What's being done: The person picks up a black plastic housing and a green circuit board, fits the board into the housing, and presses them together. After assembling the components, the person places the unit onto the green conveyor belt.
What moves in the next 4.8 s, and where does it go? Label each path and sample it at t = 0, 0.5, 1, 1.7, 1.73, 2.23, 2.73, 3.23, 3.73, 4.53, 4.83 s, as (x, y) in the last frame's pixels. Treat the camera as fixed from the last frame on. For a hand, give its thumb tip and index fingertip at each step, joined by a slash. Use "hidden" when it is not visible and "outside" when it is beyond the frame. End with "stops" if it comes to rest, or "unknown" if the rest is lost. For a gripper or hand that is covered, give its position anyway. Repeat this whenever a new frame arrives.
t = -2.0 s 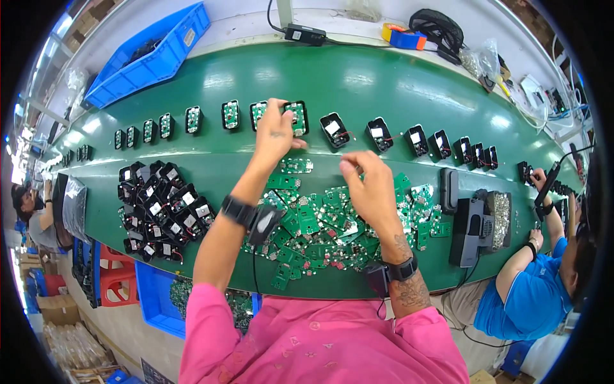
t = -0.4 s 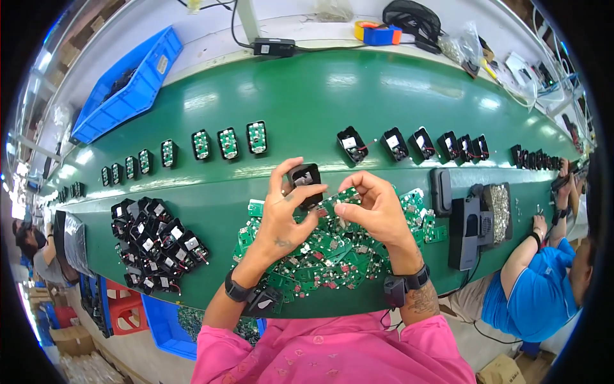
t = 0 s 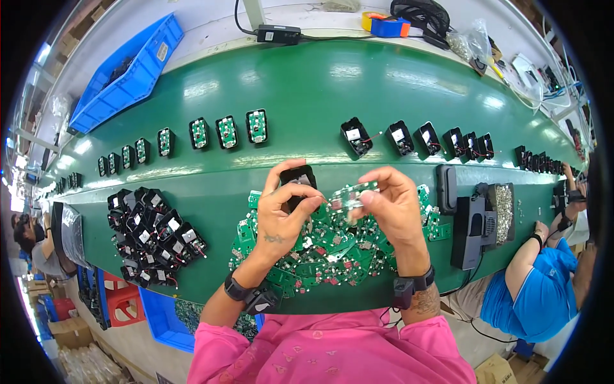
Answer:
black plastic housing: (298, 184) (308, 192) (319, 187) (338, 196) (337, 194) (327, 184) (332, 189) (330, 183) (338, 183) stops
green circuit board: (353, 196) (338, 202) (327, 198) (338, 203) (337, 202) (331, 198) (334, 202) (336, 192) (344, 190) (339, 195) (345, 190)
left hand: (318, 199)/(316, 194) (325, 207)/(325, 206) (335, 215)/(313, 160) (342, 214)/(337, 176) (340, 211)/(333, 175) (322, 205)/(321, 170) (324, 209)/(331, 173) (326, 199)/(323, 164) (334, 208)/(330, 168) (317, 199)/(329, 166) (326, 196)/(329, 156)
right hand: (361, 195)/(360, 180) (344, 204)/(344, 192) (339, 196)/(335, 184) (331, 206)/(331, 198) (334, 204)/(334, 197) (337, 207)/(342, 206) (340, 212)/(344, 210) (341, 200)/(346, 199) (349, 197)/(353, 203) (341, 203)/(351, 217) (346, 195)/(356, 211)

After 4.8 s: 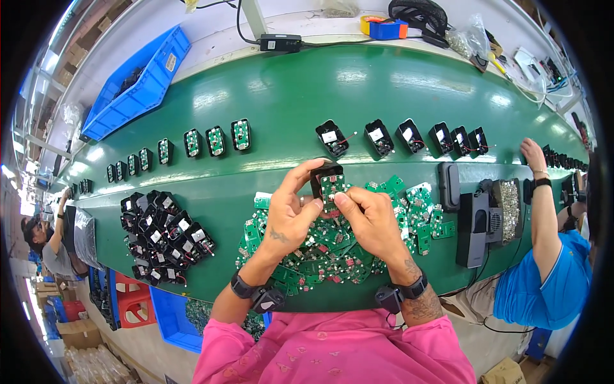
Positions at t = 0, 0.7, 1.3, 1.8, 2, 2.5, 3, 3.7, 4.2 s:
black plastic housing: (328, 184) (329, 189) (334, 193) (331, 195) (328, 201) (272, 148) (247, 126) stops
green circuit board: (332, 190) (329, 190) (334, 193) (331, 195) (328, 201) (271, 148) (247, 126) stops
black plastic housing: (332, 139) (332, 139) (332, 139) (332, 139) (332, 139) (332, 139) (332, 139) (315, 143) (304, 165)
green circuit board: hidden hidden hidden hidden hidden hidden hidden (343, 148) (339, 167)
left hand: (319, 198)/(320, 159) (324, 192)/(324, 169) (323, 190)/(323, 173) (321, 194)/(321, 178) (321, 199)/(319, 182) (272, 139)/(272, 125) (295, 138)/(282, 105) (328, 171)/(329, 137) (320, 185)/(325, 177)
right hand: (338, 196)/(349, 212) (336, 196)/(349, 213) (338, 193)/(335, 165) (333, 193)/(330, 169) (332, 198)/(327, 174) (324, 186)/(327, 161) (277, 204)/(271, 190) (358, 143)/(355, 142) (350, 167)/(348, 167)

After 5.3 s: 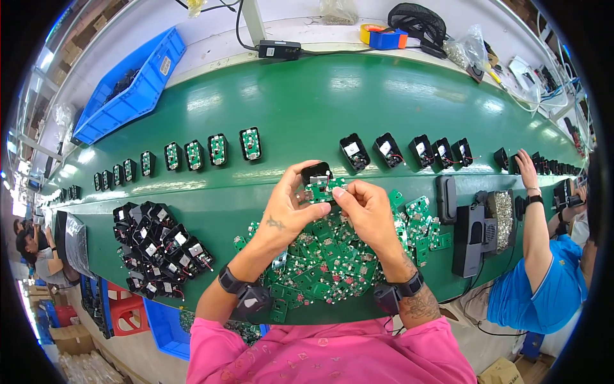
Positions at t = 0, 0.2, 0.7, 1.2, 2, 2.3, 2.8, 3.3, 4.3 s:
black plastic housing: (317, 180) (322, 180) (333, 188) (326, 181) (328, 186) (329, 181) (328, 184) (329, 185) (334, 192)
green circuit board: (325, 189) (330, 185) (333, 197) (332, 193) (332, 199) (337, 189) (347, 188) (325, 195) (334, 193)
left hand: (330, 206)/(316, 159) (328, 201)/(322, 164) (334, 207)/(331, 169) (324, 206)/(320, 161) (322, 209)/(330, 171) (324, 201)/(320, 157) (327, 206)/(328, 164) (308, 197)/(321, 160) (326, 186)/(326, 167)
right hand: (337, 191)/(340, 202) (340, 192)/(345, 180) (339, 198)/(336, 187) (338, 206)/(343, 206) (339, 205)/(343, 205) (345, 194)/(347, 191) (350, 186)/(351, 203) (329, 210)/(335, 218) (339, 192)/(341, 163)

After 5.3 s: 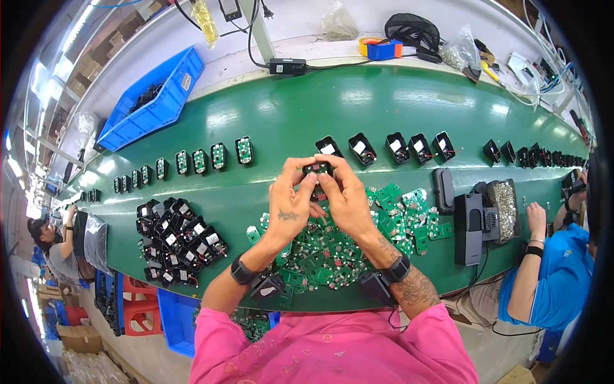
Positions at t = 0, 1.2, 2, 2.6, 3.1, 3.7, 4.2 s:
black plastic housing: (317, 178) (270, 152) (246, 152) stops
green circuit board: (317, 178) (270, 153) (245, 151) stops
black plastic housing: (329, 150) (329, 150) (310, 157) (244, 189) (280, 196) (296, 200) (288, 205)
green circuit board: hidden hidden hidden (303, 194) (317, 208) (316, 218) (344, 201)
left hand: (312, 175)/(313, 161) (276, 138)/(274, 132) (327, 170)/(319, 132) (271, 197)/(280, 174) (308, 215)/(316, 192) (311, 229)/(319, 220) (312, 213)/(322, 203)
right hand: (322, 177)/(317, 159) (274, 306)/(255, 281) (292, 251)/(289, 228) (314, 201)/(315, 193) (326, 199)/(320, 192) (318, 205)/(310, 198) (343, 186)/(338, 190)

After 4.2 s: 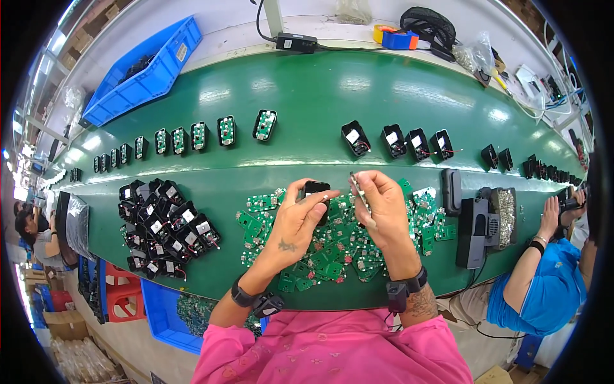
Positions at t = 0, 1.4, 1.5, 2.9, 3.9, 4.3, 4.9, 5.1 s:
black plastic housing: (316, 199) (314, 190) (315, 190) (324, 191) (328, 195) stops
green circuit board: (360, 194) (321, 195) (322, 195) (327, 205) (328, 210) (330, 211) (333, 202) (331, 201)
left hand: (325, 205)/(334, 194) (318, 212)/(308, 169) (320, 212)/(303, 165) (317, 212)/(320, 180) (324, 215)/(325, 182) (322, 215)/(328, 185) (328, 214)/(324, 179) (327, 215)/(323, 177)
right hand: (361, 177)/(353, 181) (332, 211)/(331, 185) (332, 211)/(331, 185) (331, 216)/(334, 215) (339, 219)/(341, 220) (338, 216)/(341, 217) (342, 204)/(346, 200) (337, 207)/(339, 208)

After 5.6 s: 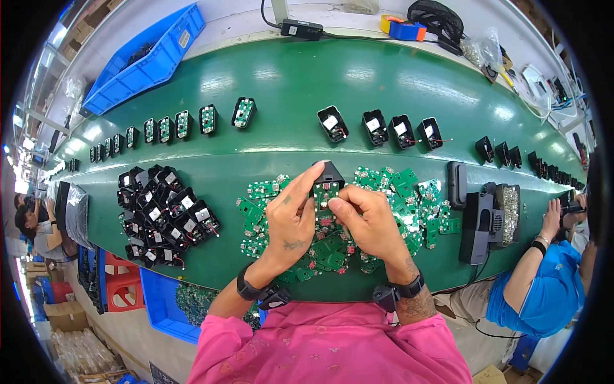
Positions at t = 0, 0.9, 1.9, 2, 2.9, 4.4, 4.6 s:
black plastic housing: (328, 182) (323, 188) (320, 189) (318, 186) (323, 170) (275, 115) (275, 115)
green circuit board: (326, 199) (323, 189) (320, 189) (318, 186) (314, 167) (275, 114) (275, 114)
black plastic housing: (333, 124) (333, 124) (333, 124) (333, 124) (333, 124) (347, 159) (347, 164)
left hand: (308, 199)/(318, 164) (316, 186)/(316, 171) (310, 190)/(309, 171) (309, 185)/(309, 167) (304, 155)/(315, 157) (328, 169)/(340, 158) (329, 164)/(342, 169)
right hand: (330, 202)/(339, 214) (331, 190)/(329, 162) (324, 192)/(322, 167) (322, 188)/(320, 163) (367, 198)/(361, 158) (376, 176)/(381, 167) (375, 191)/(381, 179)

